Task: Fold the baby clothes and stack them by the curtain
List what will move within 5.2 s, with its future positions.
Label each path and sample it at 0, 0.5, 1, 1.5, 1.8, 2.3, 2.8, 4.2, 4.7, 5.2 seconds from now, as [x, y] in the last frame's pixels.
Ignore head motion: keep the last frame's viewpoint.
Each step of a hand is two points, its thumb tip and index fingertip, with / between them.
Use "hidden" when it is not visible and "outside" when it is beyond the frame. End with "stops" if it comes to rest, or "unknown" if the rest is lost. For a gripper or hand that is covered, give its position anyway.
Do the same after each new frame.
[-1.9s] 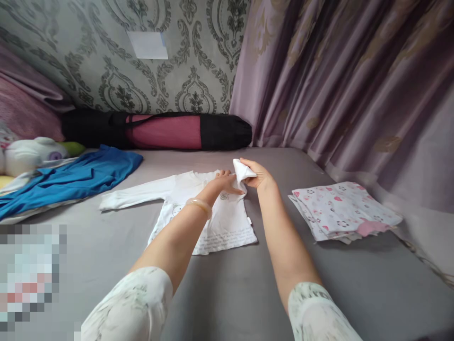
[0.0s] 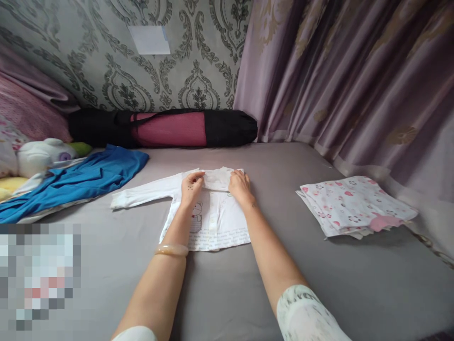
left hand: [202, 179]/[205, 173] [198, 184]/[202, 177] [211, 184]/[208, 176] [202, 180]/[201, 172] [191, 181]/[194, 173] [189, 181]/[192, 174] [183, 180]/[188, 172] [157, 181]/[161, 175] [136, 188]/[133, 184] [124, 195]/[108, 199]
right hand: [233, 178]/[229, 174] [224, 181]/[229, 173] [229, 179]/[237, 171] [223, 178]/[229, 170] [218, 182]/[223, 174] [198, 188]/[201, 178] [190, 191]/[193, 179] unknown

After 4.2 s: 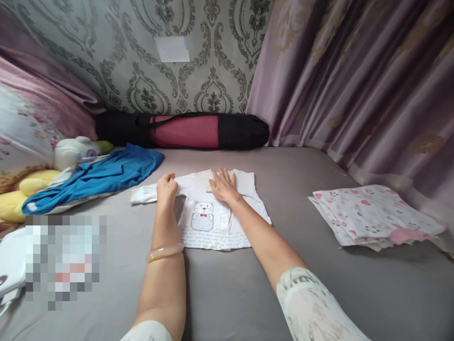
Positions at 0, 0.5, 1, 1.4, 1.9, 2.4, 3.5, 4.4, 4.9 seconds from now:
left hand: [172, 180]/[176, 174] [154, 185]/[150, 181] [142, 191]/[128, 194] [143, 192]/[134, 194] [134, 169]/[130, 174] [153, 153]/[151, 160] [198, 175]/[201, 169] [204, 187]/[207, 172] [208, 189]/[211, 175]

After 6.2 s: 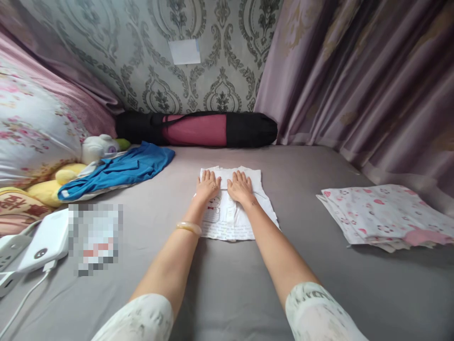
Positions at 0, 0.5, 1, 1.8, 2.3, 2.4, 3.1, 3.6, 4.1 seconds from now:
left hand: [219, 178]/[213, 172] [221, 206]/[218, 193] [220, 209]/[215, 197] [204, 207]/[208, 205] [204, 207]/[207, 206] [204, 207]/[206, 206] [216, 207]/[212, 195] [220, 218]/[216, 202] [197, 238]/[204, 229]
right hand: [229, 179]/[235, 172] [225, 180]/[227, 173] [215, 182]/[216, 173] [197, 180]/[199, 172] [205, 170]/[207, 163] [217, 169]/[222, 162] [239, 174]/[248, 170] [250, 219]/[250, 203] [275, 239]/[262, 234]

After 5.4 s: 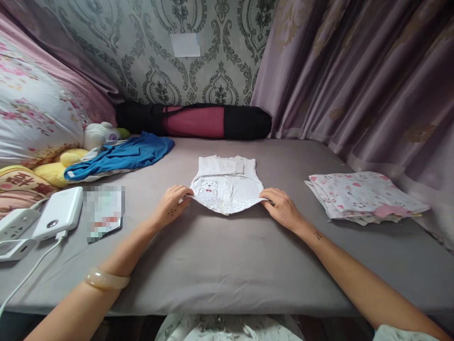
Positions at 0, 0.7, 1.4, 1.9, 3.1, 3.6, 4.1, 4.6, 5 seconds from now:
white long-sleeved baby shirt: [227, 186] [227, 171] stops
left hand: [190, 198]/[193, 196] [202, 164]/[201, 165] [205, 161]/[204, 161] [203, 158]/[202, 157] [226, 166]/[226, 161] [225, 165]/[224, 161] [216, 164]/[212, 160] [208, 163]/[201, 159] [211, 161]/[203, 156]
right hand: [263, 199]/[258, 200] [252, 166]/[252, 167] [252, 161]/[251, 162] [255, 160]/[255, 160] [229, 168]/[227, 160] [231, 165]/[231, 159] [241, 165]/[242, 159] [248, 164]/[251, 159] [246, 162]/[248, 155]

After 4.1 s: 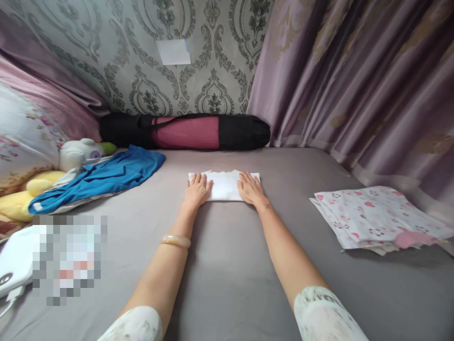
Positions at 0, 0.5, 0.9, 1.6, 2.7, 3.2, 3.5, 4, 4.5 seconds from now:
left hand: [211, 182]/[206, 176] [202, 181]/[194, 175] [204, 179]/[197, 172] [224, 186]/[223, 177] [225, 185]/[225, 177] [219, 182]/[216, 175] [211, 181]/[205, 175] [200, 180]/[194, 174] [191, 174]/[192, 168]
right hand: [239, 182]/[240, 174] [246, 180]/[249, 173] [244, 179]/[245, 170] [228, 186]/[226, 176] unknown

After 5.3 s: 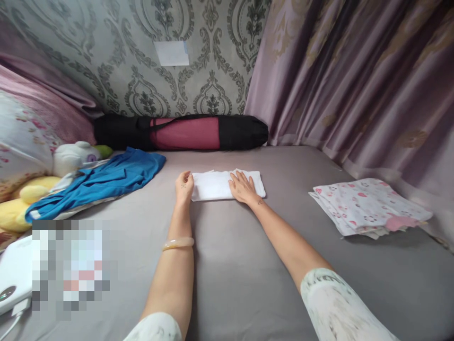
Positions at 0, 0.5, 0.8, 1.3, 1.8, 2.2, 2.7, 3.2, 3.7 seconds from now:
left hand: [191, 176]/[192, 172] [190, 176]/[191, 173] [190, 176]/[191, 173] [188, 175]/[189, 172] [184, 175]/[186, 172] [181, 175]/[184, 172] [188, 173]/[191, 170] [204, 178]/[208, 172] [217, 183]/[220, 180]

